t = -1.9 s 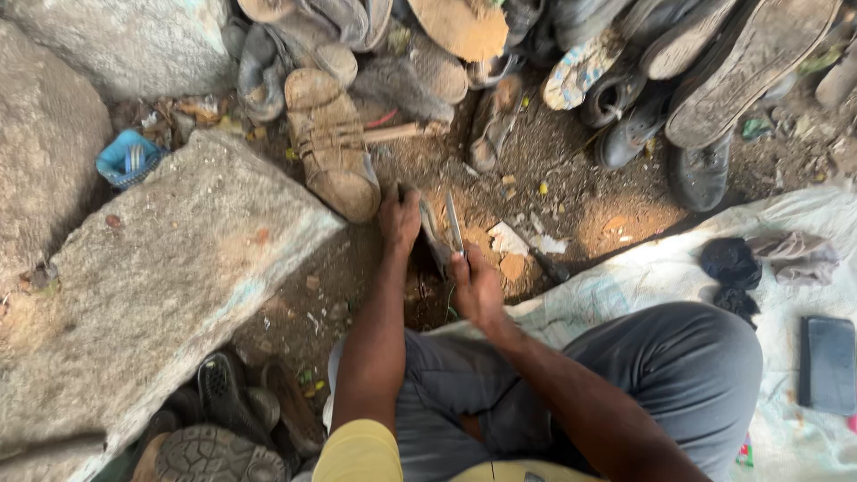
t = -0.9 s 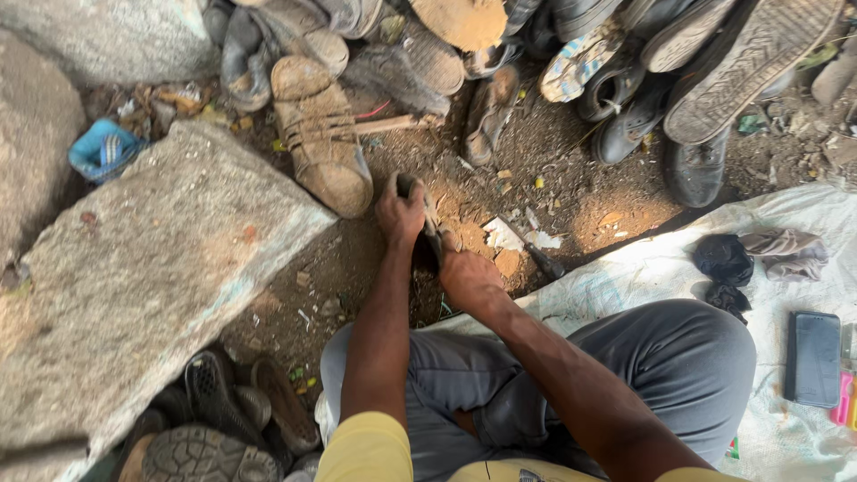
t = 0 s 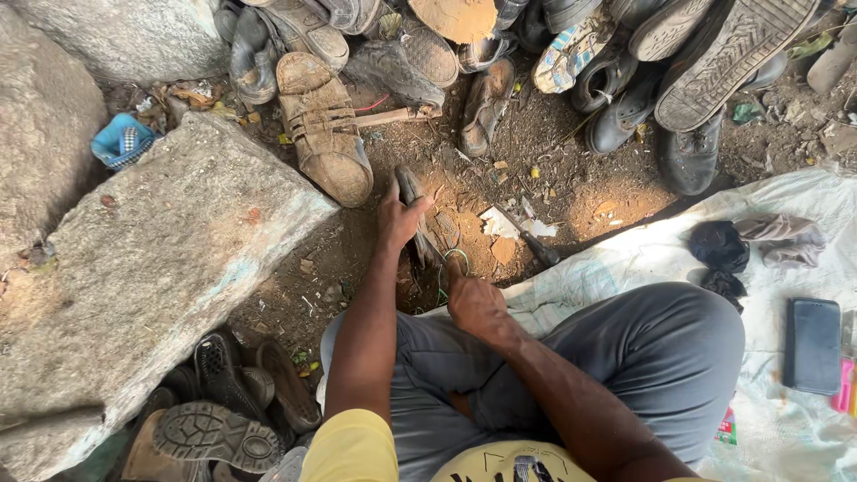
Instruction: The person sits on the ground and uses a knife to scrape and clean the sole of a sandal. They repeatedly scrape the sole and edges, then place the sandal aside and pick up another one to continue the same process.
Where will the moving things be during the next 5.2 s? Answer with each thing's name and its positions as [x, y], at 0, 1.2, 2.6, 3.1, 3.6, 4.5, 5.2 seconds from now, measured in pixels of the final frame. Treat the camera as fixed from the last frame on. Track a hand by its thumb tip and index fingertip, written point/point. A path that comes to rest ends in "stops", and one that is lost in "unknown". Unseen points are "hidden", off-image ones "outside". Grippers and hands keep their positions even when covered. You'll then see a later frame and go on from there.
knife with blue handle: [443, 270] [459, 248] [447, 213] [446, 206] [443, 211] [463, 249] [460, 247]
worn dark grey shoe: [418, 218] [424, 209] [433, 187] [432, 182] [433, 184] [434, 175] [436, 176]
left hand: [429, 198]/[387, 166] [419, 194]/[406, 188] [435, 167]/[413, 164] [437, 161]/[420, 165] [434, 159]/[416, 158] [439, 157]/[421, 150] [441, 151]/[421, 143]
right hand: [454, 272]/[457, 264] [475, 266]/[478, 288] [461, 224]/[467, 251] [446, 222]/[453, 223] [458, 233]/[461, 211] [473, 264]/[472, 240] [463, 264]/[473, 239]

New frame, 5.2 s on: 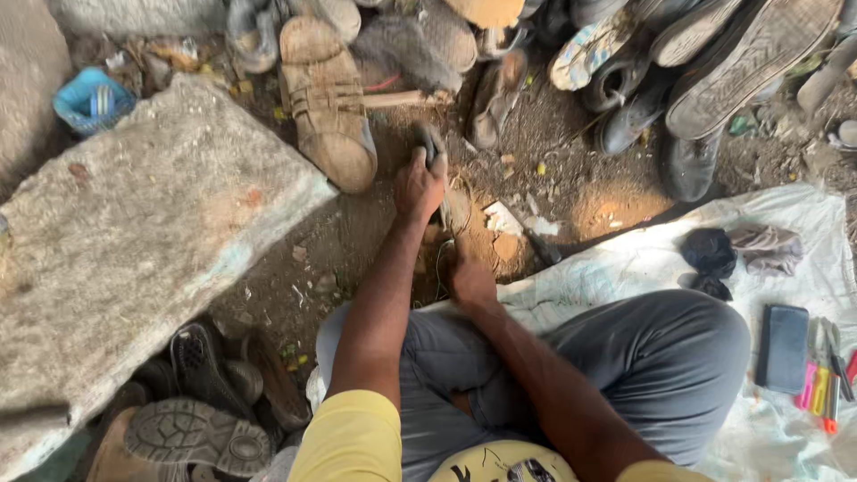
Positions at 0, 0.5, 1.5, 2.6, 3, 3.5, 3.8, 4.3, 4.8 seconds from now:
knife with blue handle: [453, 249] [448, 250] [466, 247] [455, 236] [461, 237] [473, 232] [482, 222] [486, 229] [475, 204]
worn dark grey shoe: [435, 177] [436, 174] [429, 188] [431, 166] [425, 166] [415, 186] [416, 208] stops
left hand: [444, 152]/[421, 142] [448, 156]/[437, 150] [458, 201]/[421, 147] [457, 165]/[459, 166] [460, 152]/[453, 158] [478, 201]/[451, 178] [475, 199]/[447, 176] [466, 187]/[444, 192] [457, 181]/[445, 189]
right hand: [456, 266]/[465, 242] [451, 271]/[453, 259] [471, 261]/[478, 263] [455, 254]/[463, 240] [458, 250]/[462, 237] [477, 249]/[486, 235] [486, 237]/[488, 222] [482, 247]/[485, 235] [477, 219]/[482, 216]

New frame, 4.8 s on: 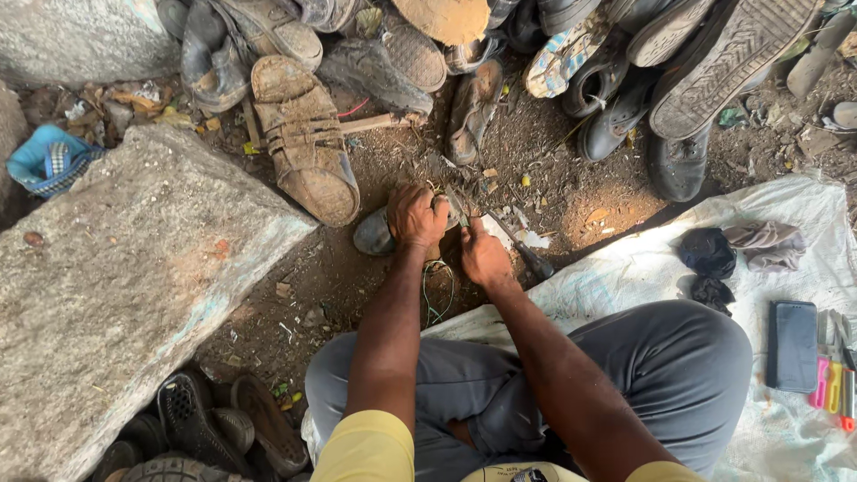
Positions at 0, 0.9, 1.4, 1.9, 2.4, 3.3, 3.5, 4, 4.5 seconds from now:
knife with blue handle: [462, 216] [467, 226] [460, 239] [452, 260] [459, 238] [457, 224] [456, 221] [461, 245] [462, 250]
worn dark grey shoe: [400, 225] [403, 223] [401, 218] [400, 219] [412, 228] [421, 229] [423, 226] [425, 233] [427, 235]
left hand: [440, 195]/[429, 204] [440, 195]/[434, 199] [439, 199]/[431, 201] [435, 194]/[425, 204] [447, 188]/[412, 190] [446, 202]/[423, 205] [442, 196]/[423, 204] [441, 194]/[422, 196] [445, 195]/[431, 199]
right hand: [464, 232]/[470, 226] [464, 244]/[464, 233] [459, 249]/[462, 239] [453, 271]/[456, 264] [455, 253]/[460, 256] [455, 232]/[461, 221] [454, 230]/[458, 221] [460, 257]/[460, 249] [463, 258]/[465, 252]

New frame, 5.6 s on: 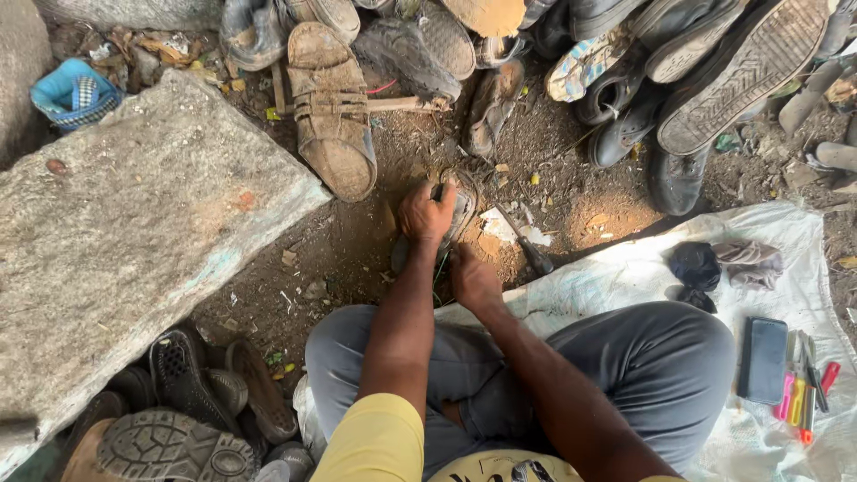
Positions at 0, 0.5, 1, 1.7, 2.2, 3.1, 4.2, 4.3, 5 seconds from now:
knife with blue handle: [457, 252] [459, 262] [457, 260] [450, 259] [442, 282] [453, 244] [447, 273] stops
left hand: [449, 183]/[437, 190] [444, 182]/[438, 193] [447, 183]/[438, 194] [441, 183]/[439, 196] [438, 178]/[433, 196] [437, 204]/[382, 170] [438, 199]/[390, 162] [441, 210]/[393, 171] [440, 206]/[392, 168]
right hand: [455, 256]/[456, 248] [466, 271]/[466, 276] [458, 267]/[465, 255] [447, 261]/[449, 268] [440, 292]/[441, 284] [457, 250]/[460, 239] [452, 284]/[451, 275] [453, 287]/[453, 279] [443, 282]/[443, 292]

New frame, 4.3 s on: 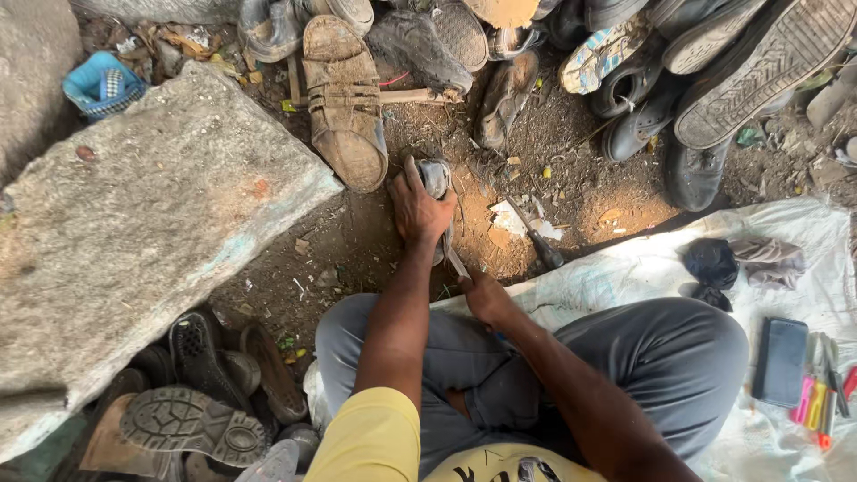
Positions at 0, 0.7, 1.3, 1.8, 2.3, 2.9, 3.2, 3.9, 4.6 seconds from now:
knife with blue handle: [458, 265] [454, 259] [447, 276] [442, 277] [471, 241] [471, 239] [469, 233] [462, 250] [484, 224]
worn dark grey shoe: [434, 208] [433, 201] [432, 200] [431, 196] [425, 192] [420, 194] [421, 185] [422, 189] [423, 210]
left hand: [452, 197]/[405, 157] [451, 192]/[404, 153] [449, 187]/[401, 152] [442, 181]/[390, 152] [439, 175]/[362, 162] [468, 202]/[459, 195] [470, 187]/[455, 186] [473, 175]/[453, 181] [467, 226]/[447, 176]
right hand: [462, 273]/[462, 265] [452, 267]/[452, 277] [447, 285]/[446, 291] [439, 285]/[439, 285] [472, 251]/[476, 245] [476, 249]/[477, 245] [469, 239]/[468, 238] [457, 255]/[456, 259] [484, 236]/[483, 230]

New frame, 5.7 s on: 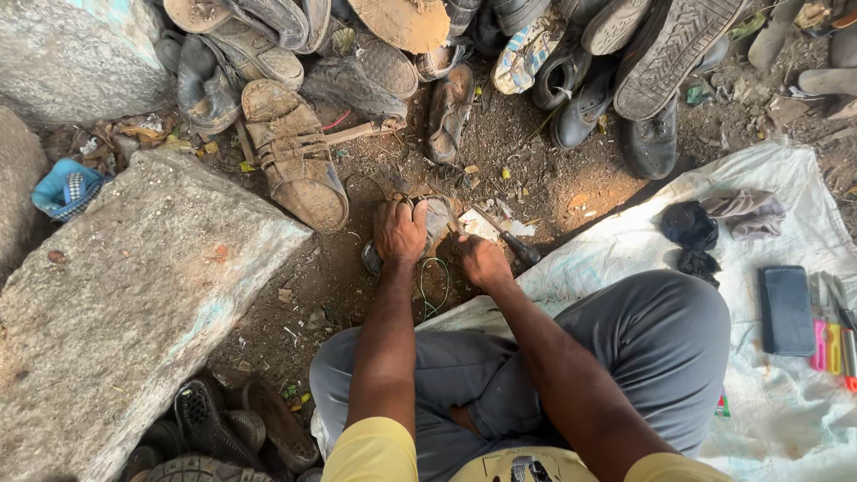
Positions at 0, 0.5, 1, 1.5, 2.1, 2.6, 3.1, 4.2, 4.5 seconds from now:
knife with blue handle: [458, 229] [451, 217] [454, 239] [443, 249] [469, 248] [681, 102] [549, 162] [514, 203] [496, 242]
worn dark grey shoe: [399, 237] [398, 235] [392, 234] [376, 234] [402, 259] [617, 101] hidden hidden hidden
purplish-grey shoe sole: [433, 220] [430, 213] [431, 221] [423, 240] [423, 240] [425, 250] [403, 233] outside outside
left hand: [423, 202]/[408, 212] [409, 194]/[404, 210] [413, 196]/[404, 212] [339, 208]/[356, 220] [363, 231]/[373, 237] [409, 238]/[385, 240] [415, 257]/[374, 226] outside [348, 298]/[308, 287]
right hand: [461, 244]/[466, 249] [457, 230]/[465, 247] [453, 253]/[452, 272] [441, 265]/[447, 280] [446, 275]/[455, 273] [650, 139]/[664, 141] [522, 197]/[527, 186] [496, 239]/[503, 217] [486, 253]/[495, 220]

